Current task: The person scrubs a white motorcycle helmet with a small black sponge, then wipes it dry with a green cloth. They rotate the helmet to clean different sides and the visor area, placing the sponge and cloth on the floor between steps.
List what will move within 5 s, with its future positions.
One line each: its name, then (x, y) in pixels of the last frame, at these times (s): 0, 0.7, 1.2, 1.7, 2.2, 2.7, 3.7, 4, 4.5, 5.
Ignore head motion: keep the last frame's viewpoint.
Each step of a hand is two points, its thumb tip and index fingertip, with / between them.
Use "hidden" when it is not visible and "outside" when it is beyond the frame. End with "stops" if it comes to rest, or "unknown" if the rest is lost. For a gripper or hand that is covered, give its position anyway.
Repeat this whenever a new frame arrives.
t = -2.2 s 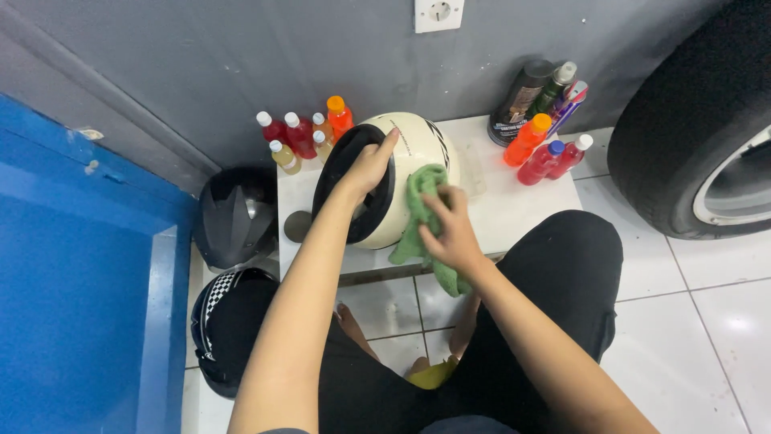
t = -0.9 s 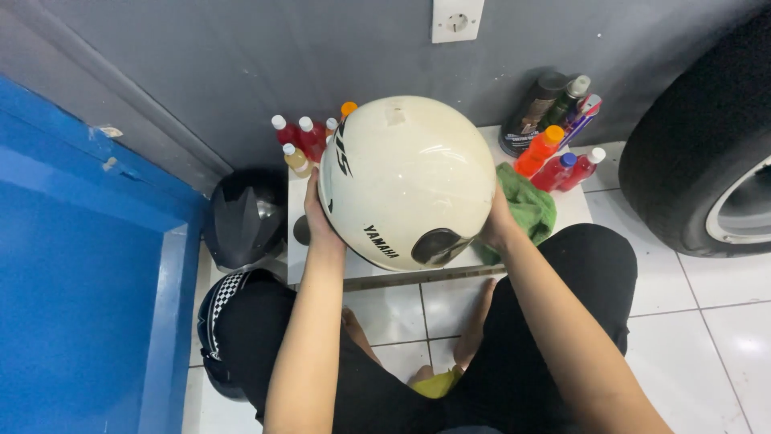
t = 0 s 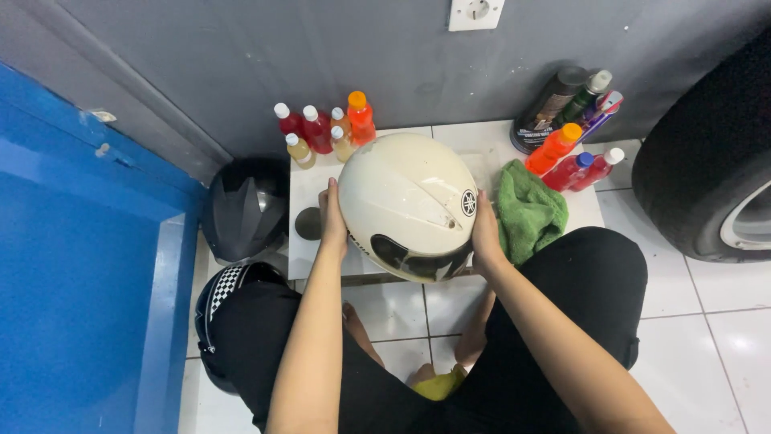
white motorcycle helmet: (407, 207) (410, 198) (404, 184) (403, 181) (401, 175) stops
round dark sponge: (310, 223) (310, 223) (310, 223) (309, 216) (311, 192) (429, 206) (481, 195) (485, 169) (471, 172) (463, 169)
left hand: (331, 173)/(341, 183) (347, 170)/(348, 172) (339, 163)/(316, 163) (313, 195)/(303, 194) (306, 196)/(303, 190) (405, 200)/(399, 177) (364, 172)/(342, 160) (354, 167)/(340, 158) (424, 223)/(405, 153) (413, 226)/(398, 154)
right hand: (476, 181)/(469, 184) (455, 208)/(477, 198) (424, 228)/(465, 198) (417, 227)/(460, 195) (449, 206)/(477, 175) (430, 209)/(426, 193) (482, 206)/(479, 205) (476, 164)/(482, 166) (468, 182)/(465, 174) (464, 178)/(462, 169)

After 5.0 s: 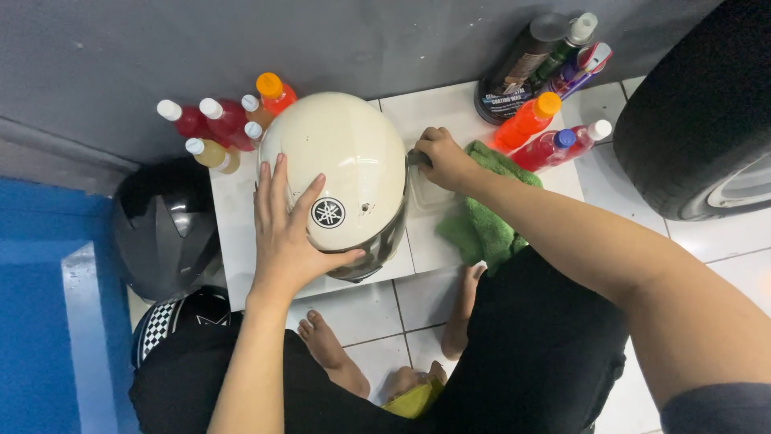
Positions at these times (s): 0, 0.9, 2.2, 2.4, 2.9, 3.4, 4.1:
white motorcycle helmet: (334, 184) (334, 186) (344, 204) (329, 218) (301, 215) (337, 219) (338, 236)
round dark sponge: (418, 158) (444, 158) (412, 150) (411, 143) (375, 187) (384, 163) (356, 240)
left hand: (359, 257)/(322, 173) (359, 257)/(321, 172) (240, 236)/(291, 246) (212, 232)/(279, 231) (236, 223)/(240, 228) (282, 226)/(276, 228) (301, 254)/(266, 239)
right hand: (422, 165)/(418, 154) (437, 146)/(432, 153) (425, 115)/(411, 96) (429, 112)/(419, 101) (398, 162)/(399, 150) (414, 132)/(412, 123) (380, 228)/(365, 208)

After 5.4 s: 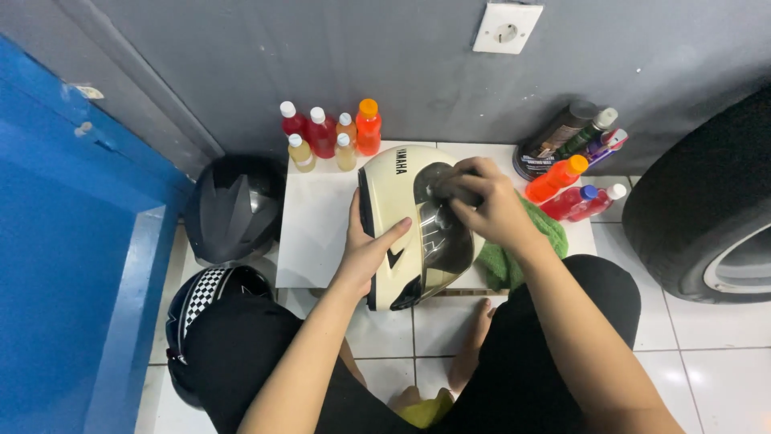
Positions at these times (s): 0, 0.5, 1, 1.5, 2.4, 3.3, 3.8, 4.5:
white motorcycle helmet: (418, 225) (417, 225) (416, 223) (416, 217) (414, 220) (382, 227) (380, 215) (364, 210)
round dark sponge: (453, 188) (444, 181) (472, 211) (469, 225) (471, 209) (462, 231) (438, 248) (442, 230)
left hand: (422, 212)/(363, 184) (422, 212)/(364, 183) (387, 194)/(351, 185) (380, 185)/(359, 177) (411, 211)/(402, 209) (351, 264)/(326, 249) (340, 245)/(316, 235) (303, 229)/(310, 228)
right hand: (451, 204)/(444, 188) (445, 199)/(440, 184) (470, 219)/(461, 210) (461, 240)/(464, 232) (469, 223)/(466, 204) (463, 241)/(459, 220) (437, 262)/(434, 240) (437, 243)/(438, 218)

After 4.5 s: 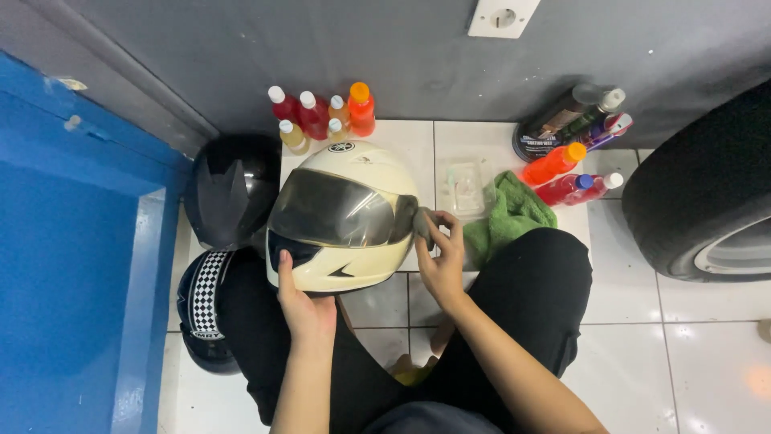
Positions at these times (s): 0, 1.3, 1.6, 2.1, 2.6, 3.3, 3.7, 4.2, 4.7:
white motorcycle helmet: (343, 217) (350, 224) (348, 221) (355, 227) (358, 227) (359, 226) (353, 224) stops
round dark sponge: (424, 227) (414, 246) (402, 245) (430, 233) (403, 252) (399, 227) (428, 212) (403, 240) (428, 213)
left hand: (282, 242)/(292, 234) (293, 251)/(302, 242) (295, 248)/(303, 238) (322, 245)/(313, 246) (325, 242)/(309, 249) (319, 251)/(308, 242) (307, 252)/(307, 241) (298, 256)/(306, 245) (301, 267)/(314, 244)
right hand: (419, 238)/(420, 216) (419, 260)/(412, 239) (402, 261)/(395, 240) (428, 244)/(431, 219) (403, 270)/(391, 251) (398, 246)/(385, 222) (429, 225)/(426, 200) (395, 258)/(391, 225) (425, 224)/(427, 202)

